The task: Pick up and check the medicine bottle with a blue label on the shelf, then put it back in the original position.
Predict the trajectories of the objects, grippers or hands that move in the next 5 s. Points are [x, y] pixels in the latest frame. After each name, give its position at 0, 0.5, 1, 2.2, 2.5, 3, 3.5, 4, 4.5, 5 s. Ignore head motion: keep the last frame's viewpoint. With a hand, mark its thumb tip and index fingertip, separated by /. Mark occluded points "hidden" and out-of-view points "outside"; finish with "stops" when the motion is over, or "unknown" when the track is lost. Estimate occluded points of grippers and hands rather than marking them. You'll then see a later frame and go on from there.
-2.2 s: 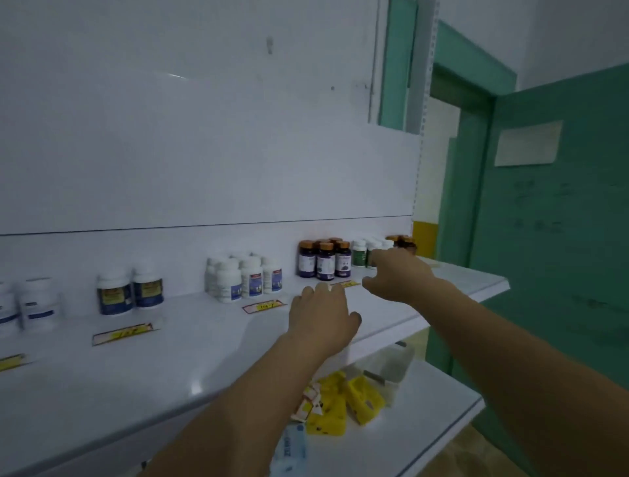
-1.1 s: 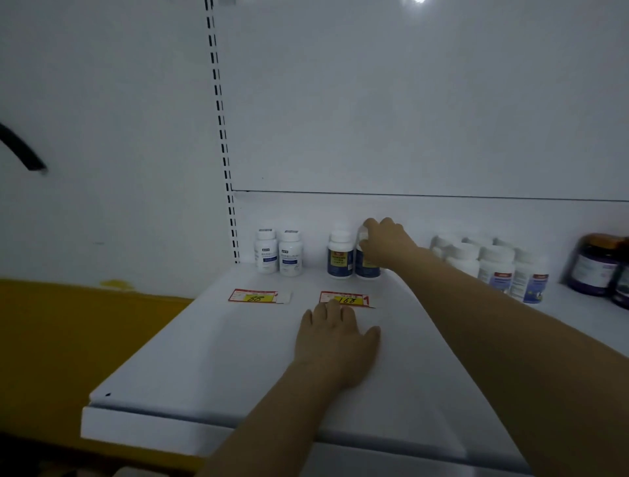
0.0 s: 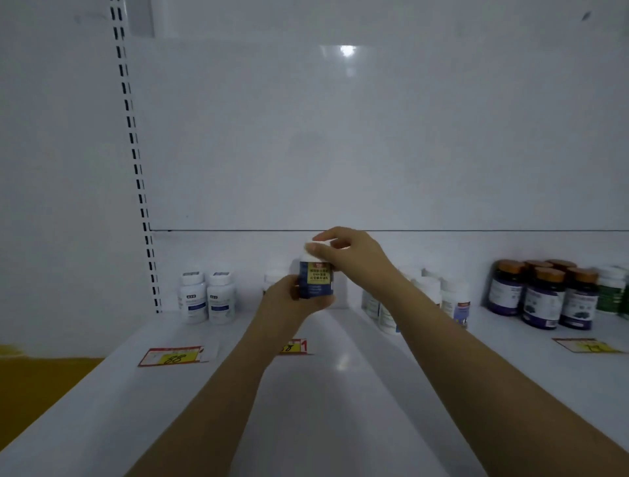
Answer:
white medicine bottle with dark blue label: [316, 271] [312, 279] [314, 276] [317, 268] [319, 268] [322, 270] [313, 263] [311, 243] [327, 304] [314, 274]
left hand: [333, 292]/[322, 281] [327, 300]/[323, 288] [330, 296]/[321, 279] [340, 294]/[315, 277] [333, 294]/[315, 276] [333, 297]/[318, 275] [325, 293]/[308, 264] [328, 279]/[314, 253] [335, 298]/[327, 318] [326, 302]/[307, 279]
right hand: [307, 241]/[312, 244] [310, 249]/[307, 254] [308, 242]/[312, 245] [322, 232]/[324, 225] [322, 236]/[313, 237] [324, 246]/[315, 255] [307, 256]/[309, 232] [307, 233]/[315, 205] [315, 270]/[318, 285] [310, 255]/[313, 245]

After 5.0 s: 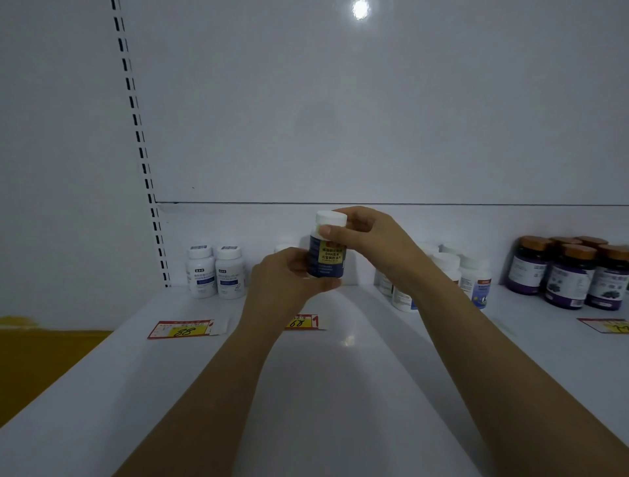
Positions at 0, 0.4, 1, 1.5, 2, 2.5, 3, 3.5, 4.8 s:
white medicine bottle with dark blue label: [327, 246] [320, 244] [314, 271] [317, 279] stops
white medicine bottle with dark blue label: [284, 249] [284, 249] [284, 249] [265, 282] [294, 265] [321, 290] [316, 287] [317, 276] [299, 273]
left hand: [340, 277]/[319, 253] [347, 305]/[315, 283] [348, 361]/[301, 321] [349, 361]/[300, 320] [325, 274]/[296, 261] [348, 300]/[330, 287] [335, 298]/[311, 273] [336, 288]/[315, 276] [324, 295]/[299, 273]
right hand: [324, 226]/[326, 217] [308, 225]/[318, 221] [300, 252]/[327, 237] [269, 251]/[278, 239] [287, 209]/[300, 214] [316, 244]/[317, 246] [306, 237]/[324, 255] [305, 225]/[315, 243] [293, 238]/[291, 242]

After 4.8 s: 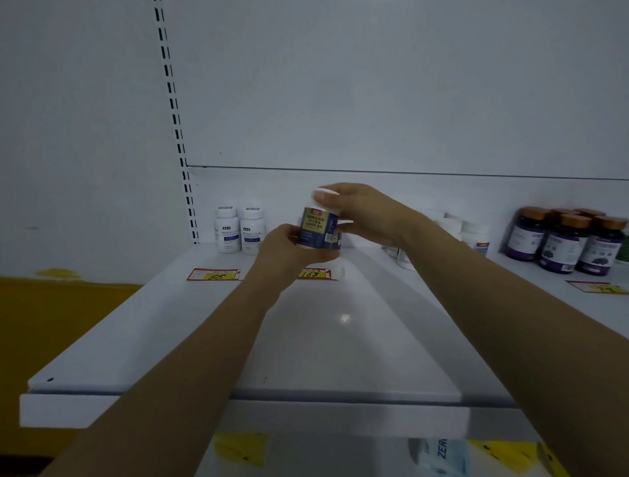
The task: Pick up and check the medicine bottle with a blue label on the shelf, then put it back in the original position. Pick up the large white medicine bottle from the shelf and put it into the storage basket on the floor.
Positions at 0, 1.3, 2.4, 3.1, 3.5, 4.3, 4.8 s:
white medicine bottle with dark blue label: [319, 220] [332, 224] [305, 232] stops
large white medicine bottle: [413, 239] [413, 239] [413, 239] [413, 239] [427, 244] [439, 221] [458, 214]
left hand: [338, 246]/[316, 229] [333, 219]/[322, 225] [364, 303]/[322, 273] [402, 288]/[368, 292] [422, 279]/[384, 261] [443, 259]/[407, 253] [459, 242]/[436, 231]
right hand: [313, 196]/[310, 201] [327, 187]/[331, 211] [299, 213]/[310, 206] [379, 199]/[378, 198] [410, 214]/[411, 213] [417, 190]/[417, 186] [434, 178]/[434, 186]

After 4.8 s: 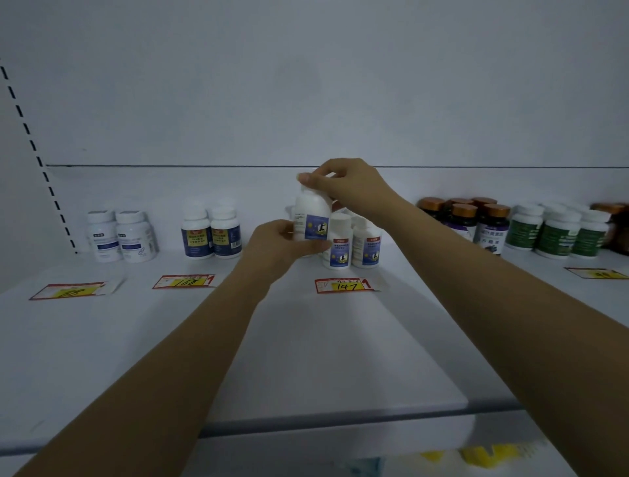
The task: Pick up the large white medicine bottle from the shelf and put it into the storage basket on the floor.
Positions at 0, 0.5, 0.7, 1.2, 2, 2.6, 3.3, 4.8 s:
large white medicine bottle: [313, 210] [313, 211] [308, 210] [309, 214] [300, 211] outside outside outside
left hand: [330, 240]/[314, 229] [330, 241]/[312, 228] [325, 240]/[303, 222] [315, 261]/[288, 238] [293, 271]/[263, 259] outside outside outside
right hand: [300, 172]/[309, 180] [299, 172]/[308, 180] [295, 173]/[303, 177] [295, 190]/[300, 176] [279, 190]/[284, 174] outside outside outside

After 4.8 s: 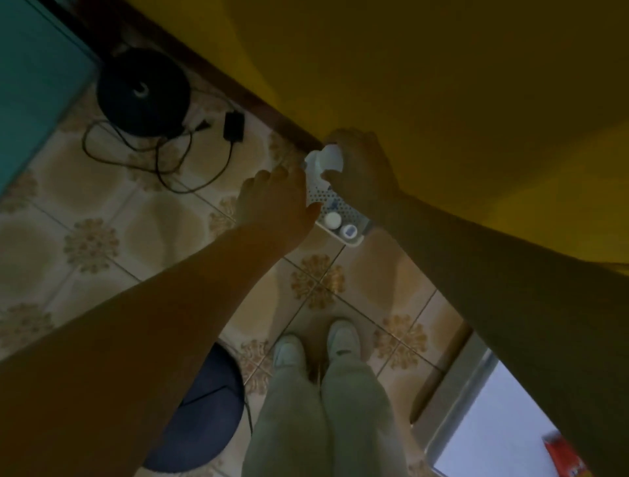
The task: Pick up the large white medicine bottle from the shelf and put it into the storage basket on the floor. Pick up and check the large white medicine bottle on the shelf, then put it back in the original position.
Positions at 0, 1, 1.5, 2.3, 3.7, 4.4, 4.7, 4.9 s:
large white medicine bottle: [324, 169] [317, 208] [321, 207] [321, 207] hidden hidden hidden hidden
left hand: [317, 199]/[293, 174] [306, 222]/[293, 210] [308, 186]/[288, 164] unknown
right hand: [325, 164]/[328, 136] [319, 205]/[321, 193] [314, 144]/[313, 123] unknown

